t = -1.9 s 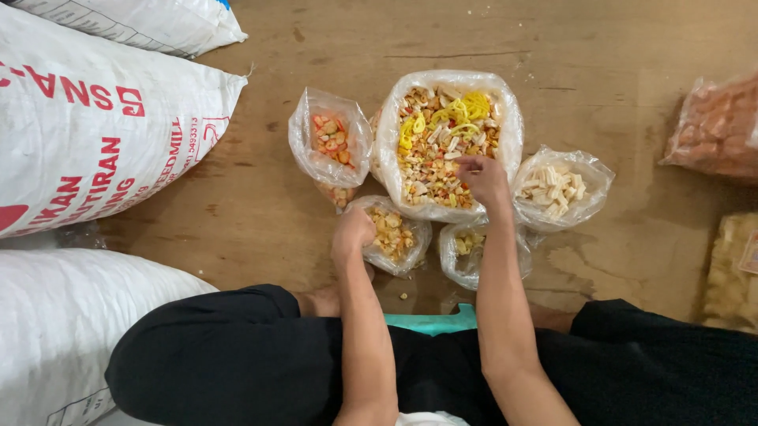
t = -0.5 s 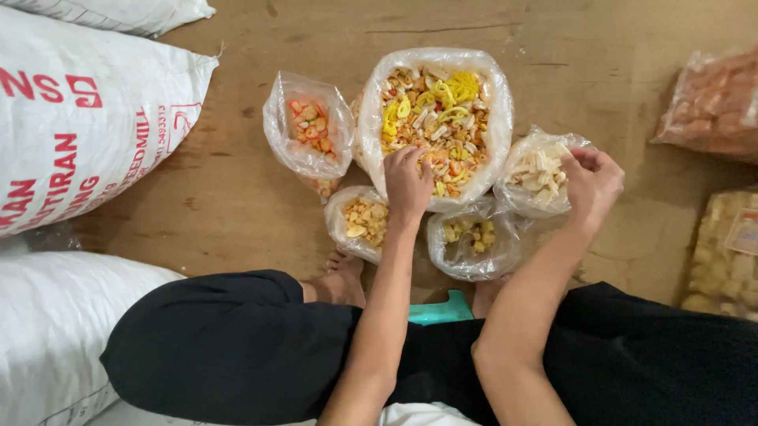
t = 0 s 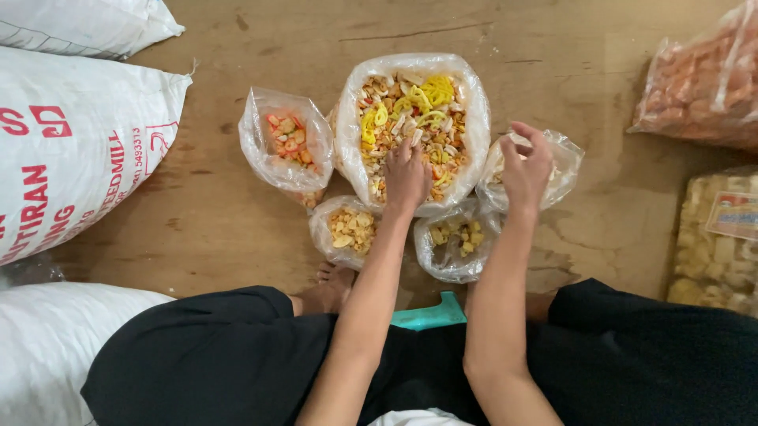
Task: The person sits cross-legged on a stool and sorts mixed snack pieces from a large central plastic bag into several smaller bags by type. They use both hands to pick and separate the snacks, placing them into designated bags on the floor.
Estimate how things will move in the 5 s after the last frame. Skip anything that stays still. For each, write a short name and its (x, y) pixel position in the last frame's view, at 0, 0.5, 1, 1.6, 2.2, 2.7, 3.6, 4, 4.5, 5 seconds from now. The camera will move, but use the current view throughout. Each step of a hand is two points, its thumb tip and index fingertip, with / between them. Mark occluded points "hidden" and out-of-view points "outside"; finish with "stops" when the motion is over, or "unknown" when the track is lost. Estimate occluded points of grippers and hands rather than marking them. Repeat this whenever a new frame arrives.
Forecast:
left hand: (430, 166)/(418, 149) (465, 185)/(457, 158) (426, 162)/(416, 130) (432, 185)/(426, 156) (418, 179)/(422, 145) (414, 164)/(401, 132) (425, 169)/(412, 146) (372, 130)/(365, 122) (374, 130)/(374, 126) (376, 141)/(363, 133)
right hand: (502, 140)/(512, 124) (477, 143)/(478, 143) (530, 155)/(565, 135) (428, 153)/(435, 124) (452, 157)/(455, 140) (522, 155)/(537, 140) (486, 145)/(490, 133) (551, 153)/(567, 147) (529, 139)/(542, 123) (448, 157)/(452, 147)

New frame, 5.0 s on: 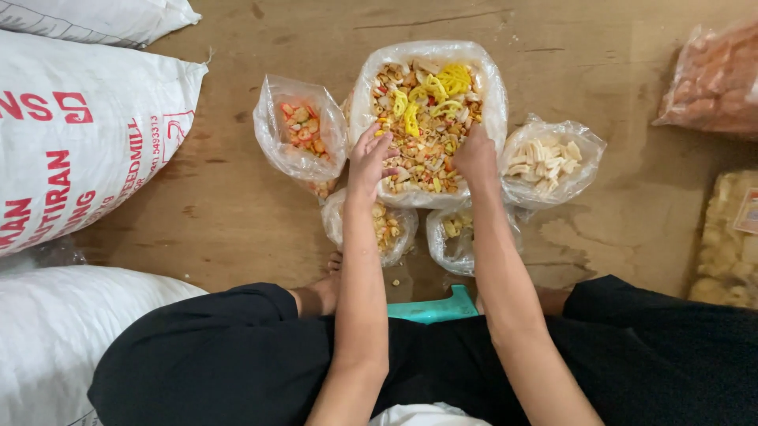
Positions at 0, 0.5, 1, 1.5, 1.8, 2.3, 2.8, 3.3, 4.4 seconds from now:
left hand: (389, 133)/(376, 124) (393, 138)/(386, 132) (410, 188)/(415, 182) (429, 195)/(414, 189) (399, 172)/(400, 166) (404, 174)/(404, 168) (419, 163)/(416, 153) (414, 149)/(414, 139) (531, 203)/(525, 178)
right hand: (461, 151)/(466, 141) (461, 150)/(461, 143) (524, 132)/(528, 137) (549, 147)/(569, 143) (494, 150)/(504, 143) (458, 152)/(467, 142) (439, 144)/(446, 143) (434, 145)/(434, 154) (551, 170)/(565, 156)

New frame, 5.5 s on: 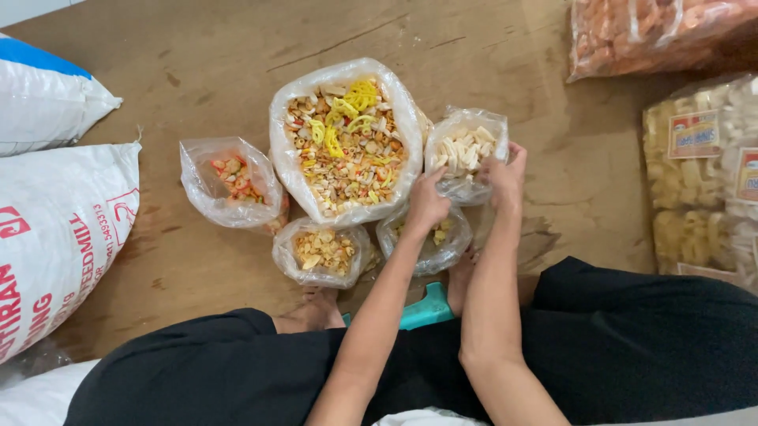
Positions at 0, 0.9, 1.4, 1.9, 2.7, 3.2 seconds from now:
left hand: (450, 208)/(456, 169) (478, 181)/(450, 150) (438, 177)/(453, 154) (436, 167)/(444, 137) (333, 173)/(324, 158) (359, 184)/(358, 181)
right hand: (485, 160)/(504, 146) (484, 178)/(504, 138) (502, 153)/(528, 146) (509, 157)/(525, 146) (370, 177)/(369, 167) (383, 171)/(381, 167)

